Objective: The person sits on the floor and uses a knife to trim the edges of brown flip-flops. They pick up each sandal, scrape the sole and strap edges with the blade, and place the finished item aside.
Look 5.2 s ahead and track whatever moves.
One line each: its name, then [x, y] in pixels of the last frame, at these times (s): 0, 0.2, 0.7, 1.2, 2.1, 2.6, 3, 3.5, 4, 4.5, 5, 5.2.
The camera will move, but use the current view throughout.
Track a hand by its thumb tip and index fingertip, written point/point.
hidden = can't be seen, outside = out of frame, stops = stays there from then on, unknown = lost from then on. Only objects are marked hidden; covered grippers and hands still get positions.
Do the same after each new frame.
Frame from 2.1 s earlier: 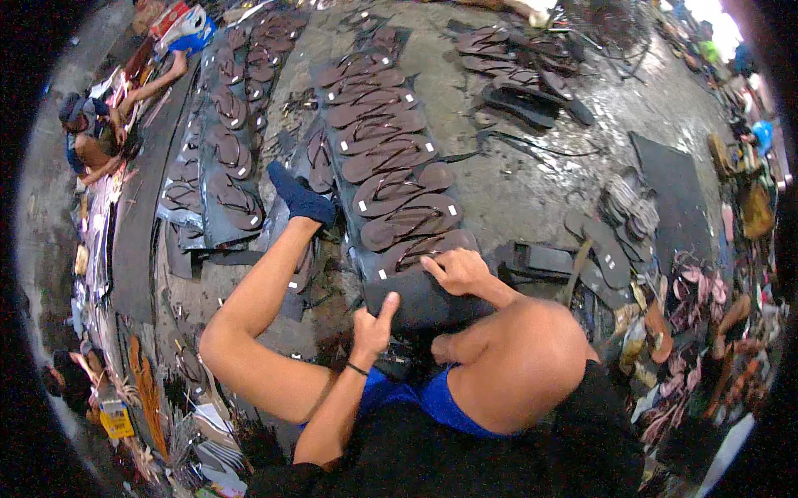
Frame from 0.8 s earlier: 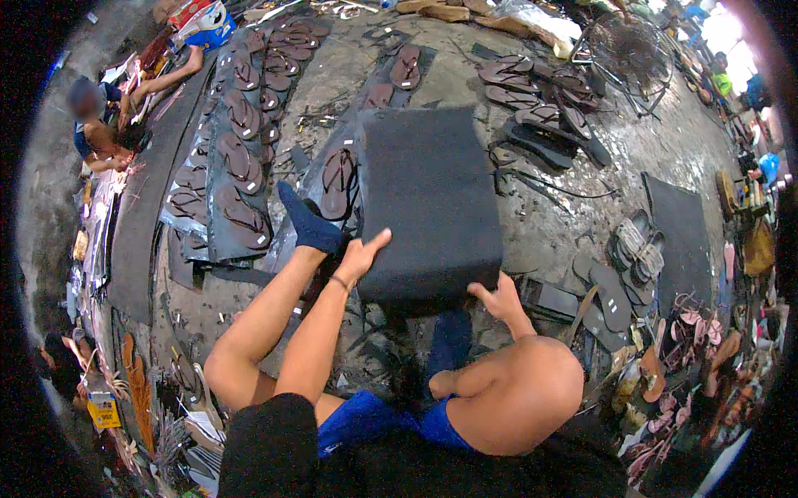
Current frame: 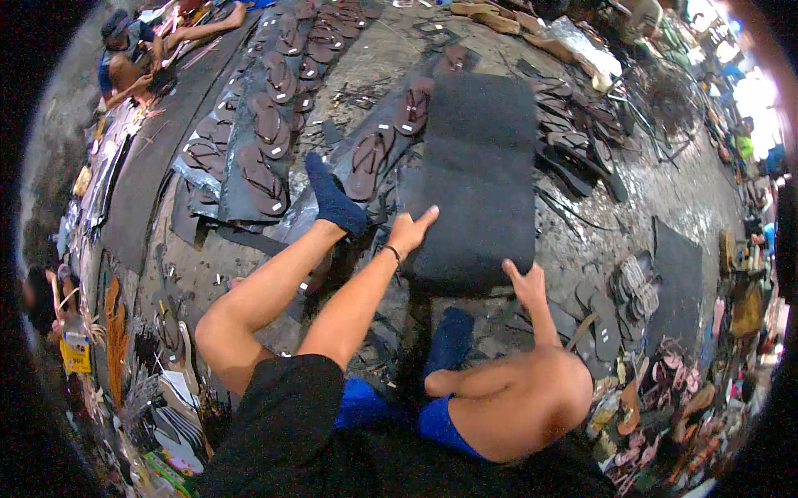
long black rubber sheet with glued flip-flops: [474, 187] [480, 198] [472, 189] [491, 140] [543, 209] [523, 207] [519, 209] [510, 209] [575, 211] [497, 244] [483, 243] [480, 242]
long knife with orange handle: [580, 334] [580, 334] [580, 334] [580, 334] [571, 366] [541, 341] [575, 317] [573, 299] [535, 324] [454, 369] [393, 332] [369, 279]
brown flip-flop: hidden hidden hidden hidden [425, 232] [407, 227] [413, 225] [415, 229] [526, 195] [382, 260] [393, 261] [391, 264]
brown flip-flop: hidden hidden hidden hidden [456, 223] [439, 215] [444, 214] [448, 215] [544, 208] [425, 245] [437, 244] [434, 247]
dark rubber offcut strip: hidden hidden hidden hidden hidden hidden hidden hidden hidden [330, 253] [337, 266] [338, 271]
left hand: [435, 208]/[421, 225] [442, 279]/[436, 252] [431, 211]/[422, 224] [586, 147]/[604, 127] [428, 274]/[427, 251] [377, 272]/[357, 258] [371, 281]/[359, 271] [392, 271]/[377, 276] [512, 239]/[505, 253] [342, 315]/[350, 314] [359, 317]/[372, 335] [352, 319]/[364, 340]
right hand: [506, 262]/[515, 263] [530, 251]/[535, 253] [516, 250]/[519, 255] [488, 219]/[494, 208] [556, 372]/[550, 368] [525, 348]/[517, 351] [552, 337]/[567, 328] [503, 371]/[518, 362] [555, 376]/[559, 367] [435, 400]/[443, 377] [391, 368]/[405, 356] [372, 332]/[376, 320]

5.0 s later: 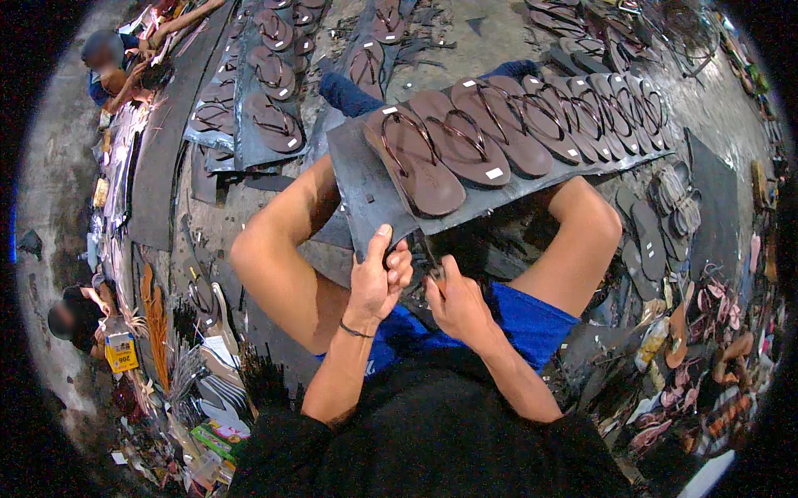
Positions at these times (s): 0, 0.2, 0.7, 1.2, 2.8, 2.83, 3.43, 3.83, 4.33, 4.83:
long black rubber sheet with glued flip-flops: [511, 134] [507, 131] [524, 133] [526, 134] [499, 147] [499, 144] [536, 141] stops
long knife with orange handle: [421, 237] [388, 181] [351, 151] [493, 241] [416, 187] [415, 183] [367, 73] [695, 460] [584, 311] [407, 304]
brown flip-flop: [415, 162] [412, 162] [423, 182] [397, 161] [385, 185] [384, 183] [352, 229] [397, 269] [384, 239] [353, 288]
brown flip-flop: [461, 139] [457, 138] [463, 155] [453, 136] [441, 161] [440, 159] [443, 178] stops
dark rubber offcut strip: [364, 189] [364, 193] [239, 212] stops
left hand: [382, 223]/[399, 243] [374, 224]/[388, 245] [227, 244]/[259, 205] [418, 180]/[421, 172] [392, 206]/[409, 205] [392, 205]/[409, 204] [376, 290]/[360, 257] [394, 280]/[397, 271] [377, 242]/[389, 243] [295, 262]/[308, 234]
right hand: [426, 284]/[441, 270] [403, 246]/[407, 235] [351, 220]/[366, 212] [478, 325]/[487, 302] [413, 223]/[417, 202] [412, 220]/[417, 199] [387, 156]/[382, 159] [535, 145]/[486, 140] [478, 300]/[445, 274] [425, 354]/[430, 313]

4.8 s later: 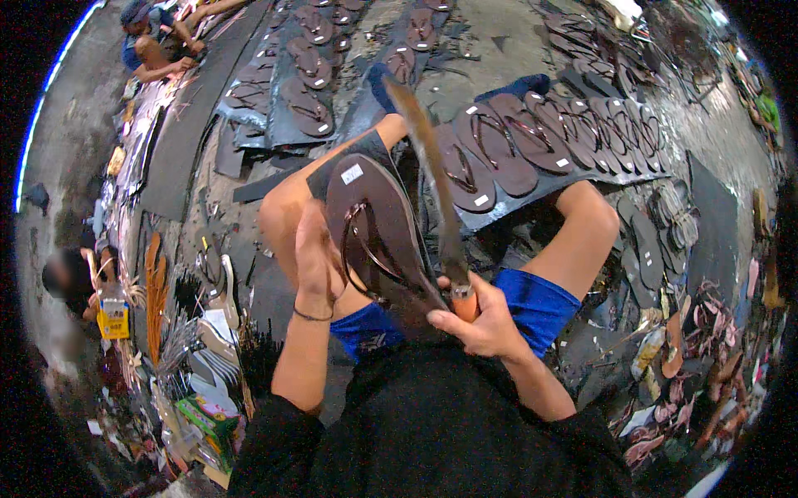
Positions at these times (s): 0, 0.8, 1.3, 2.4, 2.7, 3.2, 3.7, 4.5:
long knife with orange handle: [444, 218] [393, 265] [363, 203] [436, 265] [397, 261] [373, 270] [335, 185] [403, 204]
brown flip-flop: [378, 243] [357, 299] [365, 284] [383, 252] [369, 281] [357, 281] [356, 279] [390, 305]
left hand: [329, 209]/[343, 190] [334, 242]/[331, 221] [377, 240]/[374, 199] [388, 258]/[402, 247] [378, 294]/[381, 282] [351, 307]/[370, 299] [352, 314]/[372, 302] [385, 252]/[379, 236]
right hand: [440, 309]/[445, 276] [453, 316]/[458, 292] [458, 227]/[434, 195] [481, 328]/[489, 309] [448, 315]/[447, 287] [424, 314]/[424, 292] [375, 214]/[380, 200] [423, 248]/[433, 234]

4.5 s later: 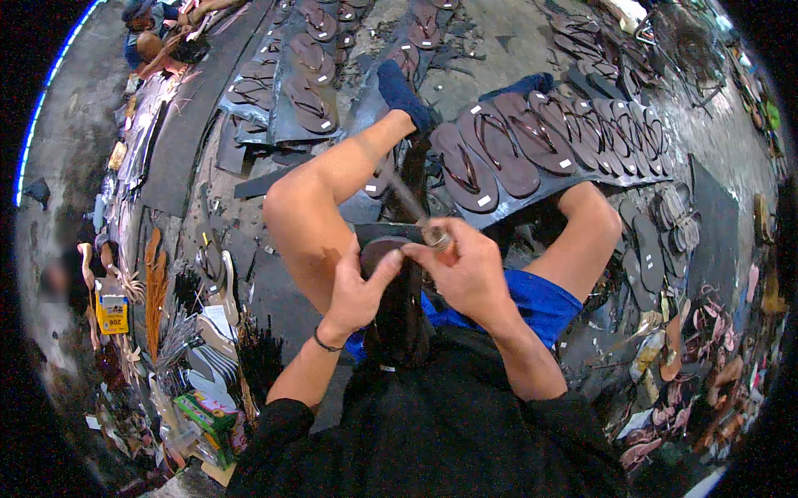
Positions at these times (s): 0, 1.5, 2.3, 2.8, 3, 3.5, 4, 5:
long black rubber sheet with glued flip-flops: [549, 143] [549, 143] [549, 143] [549, 143] [549, 143] [549, 143] [549, 143] [537, 132]
long knife with orange handle: [409, 202] [379, 148] [436, 259] [412, 302] [392, 283] [366, 236] [455, 179] [473, 205]
brown flip-flop: [394, 303] [358, 202] [374, 234] [358, 255] [358, 255] [356, 254] [426, 217] hidden
brown flip-flop: [464, 168] [464, 168] [464, 168] [464, 168] [464, 168] [464, 168] [464, 168] [418, 128]
left hand: [390, 249]/[385, 233] [371, 244]/[353, 194] [385, 243]/[403, 230] [361, 268]/[383, 260] [356, 272]/[383, 268] [350, 268]/[379, 279] [408, 231]/[423, 227] [429, 146]/[432, 148]
right hand: [428, 246]/[438, 232] [450, 230]/[442, 176] [484, 325]/[494, 305] [464, 349]/[472, 329] [446, 330]/[449, 311] [410, 275]/[415, 254] [458, 242]/[465, 253] [477, 269]/[488, 257]

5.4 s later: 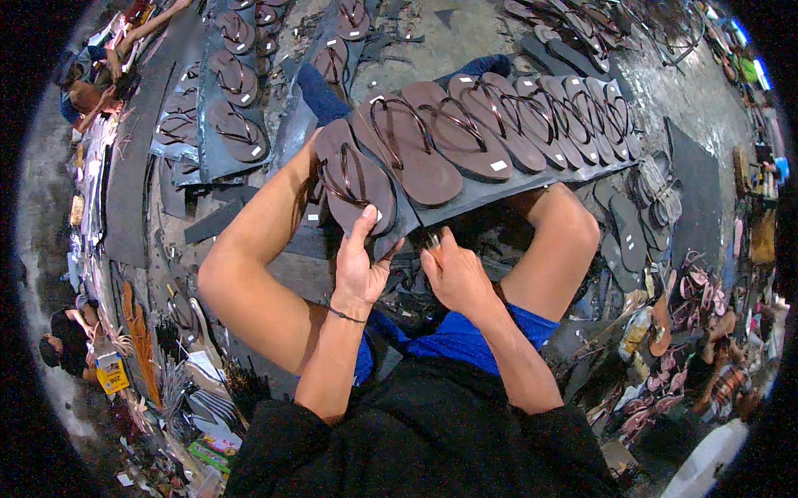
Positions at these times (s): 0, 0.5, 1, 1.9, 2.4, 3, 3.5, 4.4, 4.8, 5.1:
long black rubber sheet with glued flip-flops: [480, 137] [481, 143] [511, 136] stops
long knife with orange handle: [411, 205] [381, 165] [322, 56] [369, 353] [326, 332] [370, 224] [428, 324] [347, 341] [283, 271] [294, 205]
brown flip-flop: [355, 181] [353, 184] [310, 203] [319, 381] [337, 390] [297, 319] [317, 275] [310, 327] [308, 328] [314, 336]
left hand: [367, 210]/[375, 205] [363, 218]/[371, 208] [327, 305]/[302, 272] [259, 326]/[265, 304] [328, 346]/[323, 314] [354, 399]/[361, 369] [306, 279]/[329, 256] [307, 345]/[328, 330] [301, 347]/[321, 334] [321, 366]/[333, 345]
right hand: [423, 256]/[437, 244] [389, 217]/[390, 189] [336, 145]/[342, 141] [435, 393]/[435, 374] [408, 356]/[408, 329] [408, 317]/[402, 245] [470, 380]/[476, 357] [406, 374]/[402, 351] [339, 306]/[333, 281] [312, 235]/[319, 215]

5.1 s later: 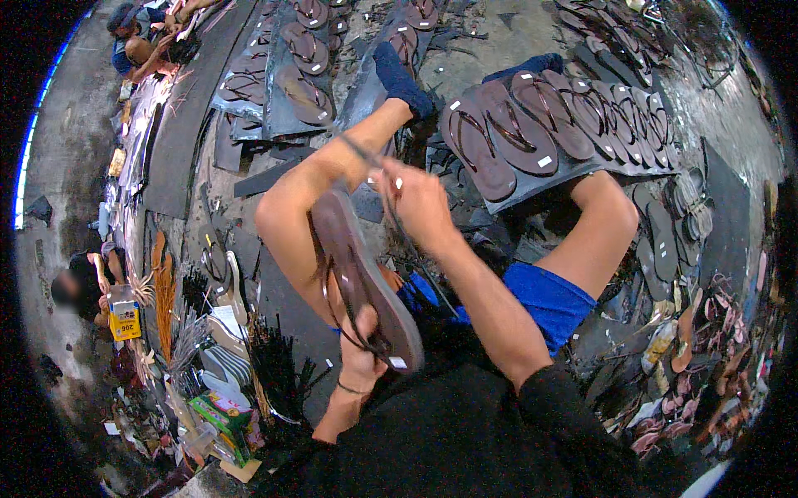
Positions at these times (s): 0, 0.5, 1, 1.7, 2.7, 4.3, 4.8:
long knife with orange handle: [364, 154] [392, 162] [406, 302] [346, 261] [440, 290] [493, 189] [474, 159]
brown flip-flop: [362, 284] [380, 307] [349, 331] [380, 334] [369, 248] hidden hidden
left hand: [365, 312]/[379, 296] [360, 246]/[367, 236] [324, 263]/[338, 253] [404, 291]/[404, 267] [373, 257]/[396, 243] [451, 116]/[462, 124] [463, 145]/[474, 150]
right hand: [378, 183]/[385, 168] [433, 248]/[444, 206] [470, 341]/[473, 312] [430, 271]/[416, 248] [492, 347]/[503, 322] [497, 255]/[507, 243] [484, 216]/[496, 208]

